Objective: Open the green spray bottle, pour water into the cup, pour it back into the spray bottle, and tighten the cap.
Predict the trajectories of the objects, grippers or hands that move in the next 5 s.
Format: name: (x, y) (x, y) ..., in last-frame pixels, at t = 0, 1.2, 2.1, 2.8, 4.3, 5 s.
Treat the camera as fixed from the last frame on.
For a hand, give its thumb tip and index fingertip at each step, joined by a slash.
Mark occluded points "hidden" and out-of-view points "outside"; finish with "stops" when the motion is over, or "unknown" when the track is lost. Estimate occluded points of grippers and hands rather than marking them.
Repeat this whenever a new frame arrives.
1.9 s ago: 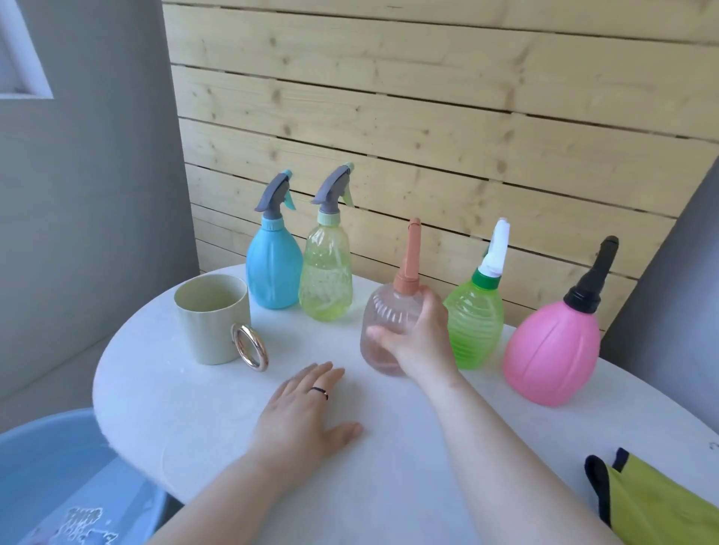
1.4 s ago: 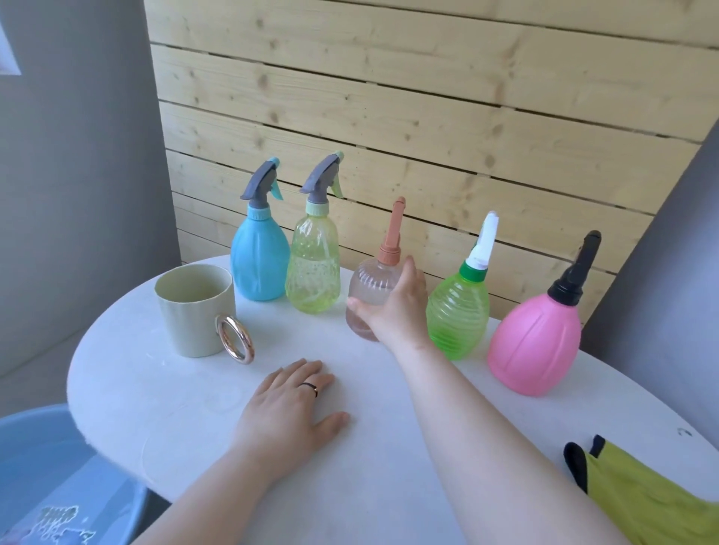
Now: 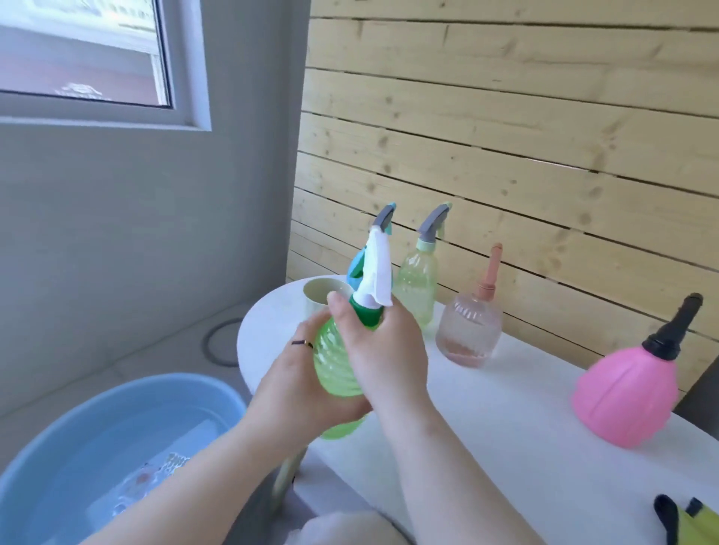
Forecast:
green ribbed bottle: (337, 365) (273, 391) (258, 392) (262, 420) (249, 403) (208, 384)
white and green spray head: (374, 270) (272, 288) (282, 287) (387, 223) (441, 369) (441, 369)
cream cup with gold ring handle: (322, 294) (322, 294) (322, 294) (322, 294) (322, 294) (317, 309)
left hand: (383, 405)/(344, 308) (301, 398)/(261, 352) (285, 401)/(255, 345) (269, 439)/(270, 369) (273, 419)/(247, 360) (230, 401)/(202, 340)
right hand: (326, 287)/(344, 309) (261, 314)/(295, 302) (253, 322)/(249, 326) (349, 244)/(349, 248) (352, 327)/(371, 308) (335, 324)/(331, 332)

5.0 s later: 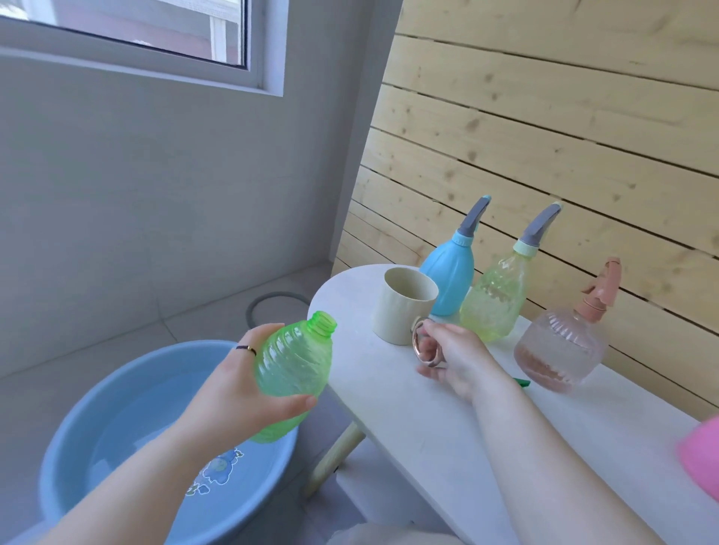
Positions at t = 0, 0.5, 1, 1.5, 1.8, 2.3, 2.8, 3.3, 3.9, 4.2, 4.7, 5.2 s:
green ribbed bottle: (291, 372) (103, 375) (55, 450) (77, 452) (76, 447) (69, 433) (84, 426) (87, 424) (89, 426) (89, 425) (89, 425) (82, 428)
cream cup with gold ring handle: (404, 306) (165, 279) (159, 389) (167, 412) (167, 420) (115, 389) (45, 370) (44, 373) (32, 375) (25, 377) (23, 378) (13, 379)
left hand: (318, 396)/(293, 326) (134, 403)/(105, 326) (81, 474)/(38, 419) (97, 476)/(68, 426) (95, 470)/(66, 420) (95, 455)/(60, 409) (100, 447)/(62, 402) (105, 445)/(67, 401) (107, 447)/(69, 403) (108, 445)/(69, 402) (108, 447)/(69, 404) (101, 449)/(62, 405)
right hand: (420, 324)/(419, 333) (271, 290)/(278, 314) (213, 405)/(221, 411) (210, 446)/(215, 454) (209, 454)/(213, 459) (188, 419)/(194, 428) (151, 389)/(170, 402) (149, 391)/(173, 404) (145, 392)/(174, 402) (144, 390)/(172, 399) (145, 389)/(170, 397) (136, 391)/(162, 397)

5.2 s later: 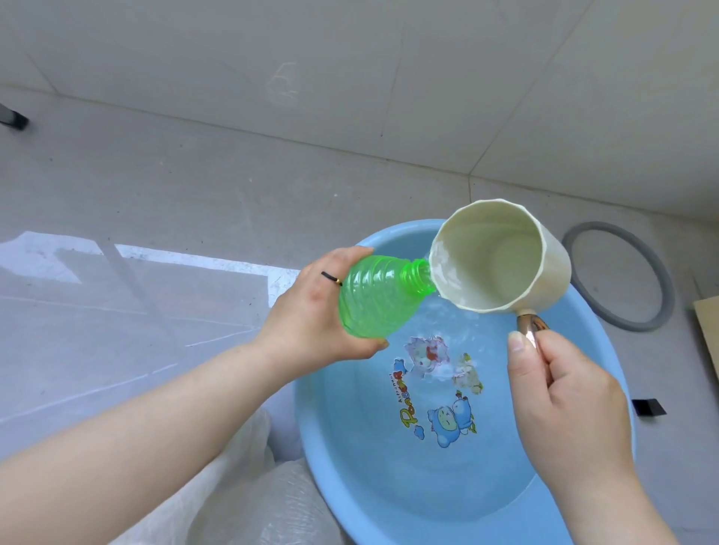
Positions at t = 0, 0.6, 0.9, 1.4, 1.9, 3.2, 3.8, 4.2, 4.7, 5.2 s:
green ribbed bottle: (380, 296) (380, 296) (380, 296) (382, 295) (383, 296) (385, 300) (384, 298) (383, 298) (381, 299) (374, 310)
cream cup with gold ring handle: (500, 256) (501, 256) (503, 256) (506, 255) (510, 253) (517, 248) (519, 248) (519, 242) (530, 259) (481, 388)
left hand: (384, 342)/(376, 246) (386, 343)/(378, 245) (386, 343)/(379, 244) (388, 342)/(379, 244) (389, 342)/(380, 245) (388, 350)/(381, 254) (389, 348)/(380, 249) (389, 346)/(380, 250) (386, 347)/(380, 250) (381, 366)/(388, 268)
right hand: (509, 340)/(542, 390) (514, 332)/(547, 381) (516, 331)/(548, 380) (522, 329)/(555, 376) (521, 323)/(554, 372) (518, 320)/(542, 371) (516, 322)/(531, 376) (509, 333)/(512, 384) (509, 343)/(508, 388) (470, 478)/(482, 473)

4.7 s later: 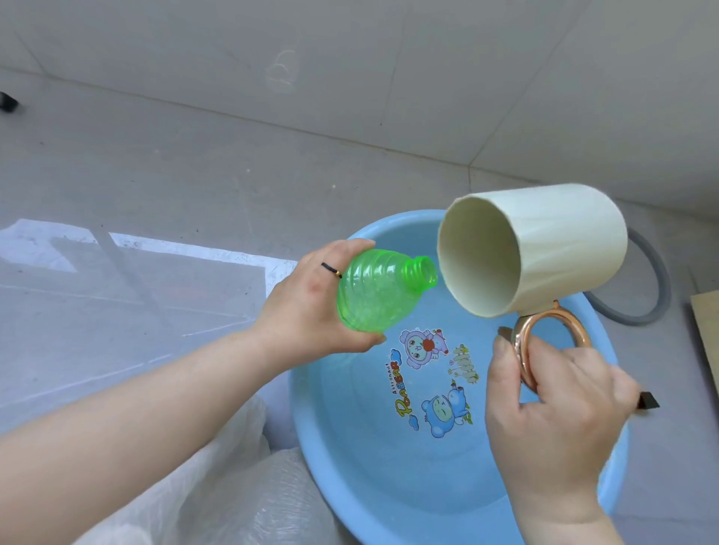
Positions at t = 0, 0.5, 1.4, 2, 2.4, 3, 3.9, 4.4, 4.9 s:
cream cup with gold ring handle: (531, 248) (478, 380) (467, 355) (489, 256) (489, 254) (493, 251) (496, 249) (498, 247) (501, 244)
left hand: (383, 337)/(378, 239) (377, 356)/(387, 257) (376, 353)/(378, 251) (379, 335)/(369, 237) stops
right hand: (508, 334)/(506, 379) (464, 468)/(476, 463) (479, 391)/(487, 436) (525, 330)/(506, 367) (530, 334)/(526, 373) (531, 333)/(533, 376) (530, 332)/(534, 376) (533, 325)/(541, 375) (530, 316)/(543, 372)

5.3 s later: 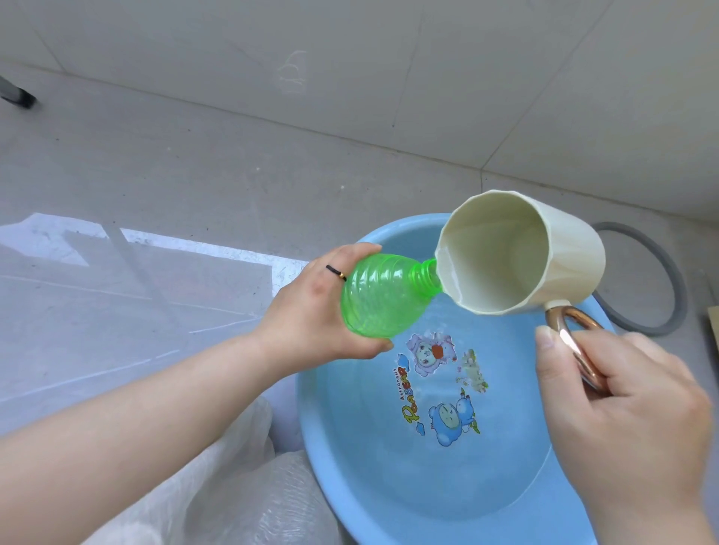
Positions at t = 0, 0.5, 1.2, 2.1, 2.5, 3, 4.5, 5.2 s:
right hand: (547, 323)/(558, 382) (548, 321)/(560, 383) (548, 317)/(578, 390) (547, 314)/(595, 380) (544, 319)/(585, 384) (531, 321)/(582, 390) unknown

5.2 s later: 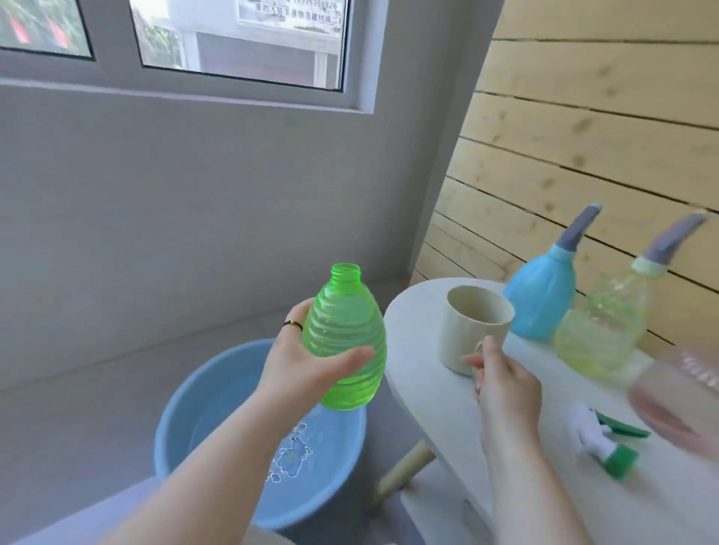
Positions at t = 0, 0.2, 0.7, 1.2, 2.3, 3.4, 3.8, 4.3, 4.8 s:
green ribbed bottle: (345, 337) (370, 344) (478, 394) (548, 440) (555, 449) (545, 448) (546, 453) (571, 467) (582, 471)
white and green spray head: (595, 436) (595, 436) (606, 431) (606, 442) outside (584, 342) (615, 344) (626, 358) (631, 370)
cream cup with gold ring handle: (474, 328) (480, 329) (507, 335) stops
left hand: (373, 363)/(344, 305) (401, 376)/(367, 311) (511, 445)/(475, 354) (585, 509)/(545, 396) (588, 463)/(570, 386) (588, 473)/(565, 383) (569, 508)/(553, 383) (595, 524)/(585, 398) (592, 502)/(604, 409)
right hand: (484, 336)/(465, 360) (487, 338)/(471, 367) (595, 418)/(619, 395) (634, 453)/(622, 420) outside (529, 370)/(543, 357) (544, 382)/(548, 371) (557, 392)/(558, 388) (568, 401)/(583, 395)

